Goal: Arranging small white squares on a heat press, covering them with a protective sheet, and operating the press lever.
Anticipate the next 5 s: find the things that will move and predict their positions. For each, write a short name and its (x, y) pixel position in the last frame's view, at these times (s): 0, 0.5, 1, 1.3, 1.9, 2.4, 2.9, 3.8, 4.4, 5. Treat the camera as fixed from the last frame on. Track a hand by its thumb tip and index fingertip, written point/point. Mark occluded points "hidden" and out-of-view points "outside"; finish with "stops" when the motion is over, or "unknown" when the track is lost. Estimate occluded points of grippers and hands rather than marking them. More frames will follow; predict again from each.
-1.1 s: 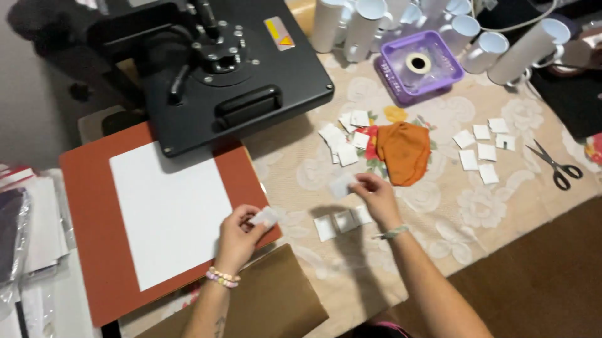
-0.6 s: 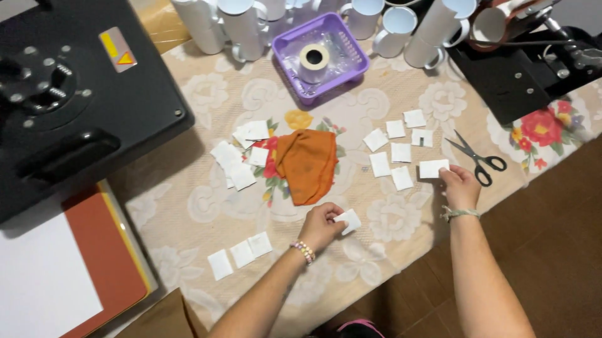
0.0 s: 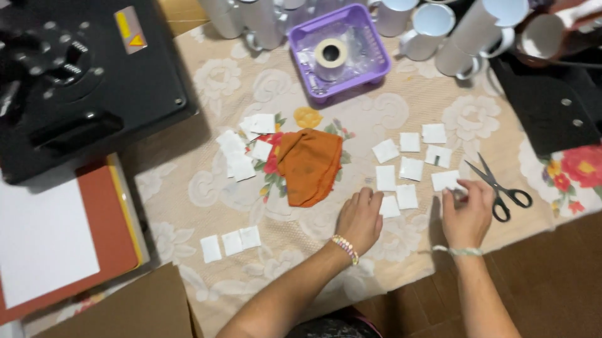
small white square: (211, 248) (216, 255) (219, 251) (196, 257) (49, 234) (22, 239) stops
small white square: (232, 242) (233, 251) (242, 242) (242, 243) (71, 240) (56, 227) (46, 224) stops
small white square: (250, 237) (250, 237) (250, 237) (250, 237) (250, 237) (250, 237) (250, 238) (242, 234) (70, 211) (72, 208)
left hand: (373, 218)/(375, 203) (215, 256)/(206, 239) (219, 258)/(209, 243) (189, 263)/(187, 258) (39, 236)/(33, 223) (10, 245)/outside (92, 262)/(60, 246) (55, 267)/(36, 250) (30, 298)/(6, 277) outside
right hand: (443, 193)/(452, 185) (242, 250)/(239, 241) (244, 242)/(239, 228) (241, 242)/(238, 230) (68, 243)/(69, 234) (56, 224)/(49, 216) (264, 232)/(265, 222) (244, 230)/(250, 222) (65, 209)/(68, 200) (71, 214)/(66, 206)

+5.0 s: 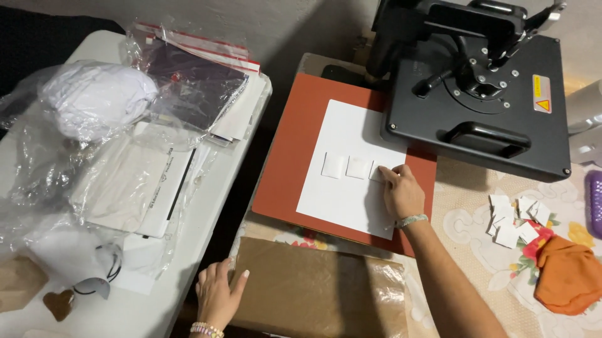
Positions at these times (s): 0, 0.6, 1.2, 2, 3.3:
brown protective sheet: (318, 289) (317, 290) (343, 299) (348, 197) (350, 180)
left hand: (245, 276)/(230, 261) (245, 286)/(229, 271) (243, 273)/(244, 268) (280, 144)/(277, 142) (290, 97)/(287, 97)
right hand: (392, 180)/(382, 169) (394, 314)/(397, 302) (434, 332)/(436, 321) (419, 270)/(418, 253) (442, 259)/(438, 258)

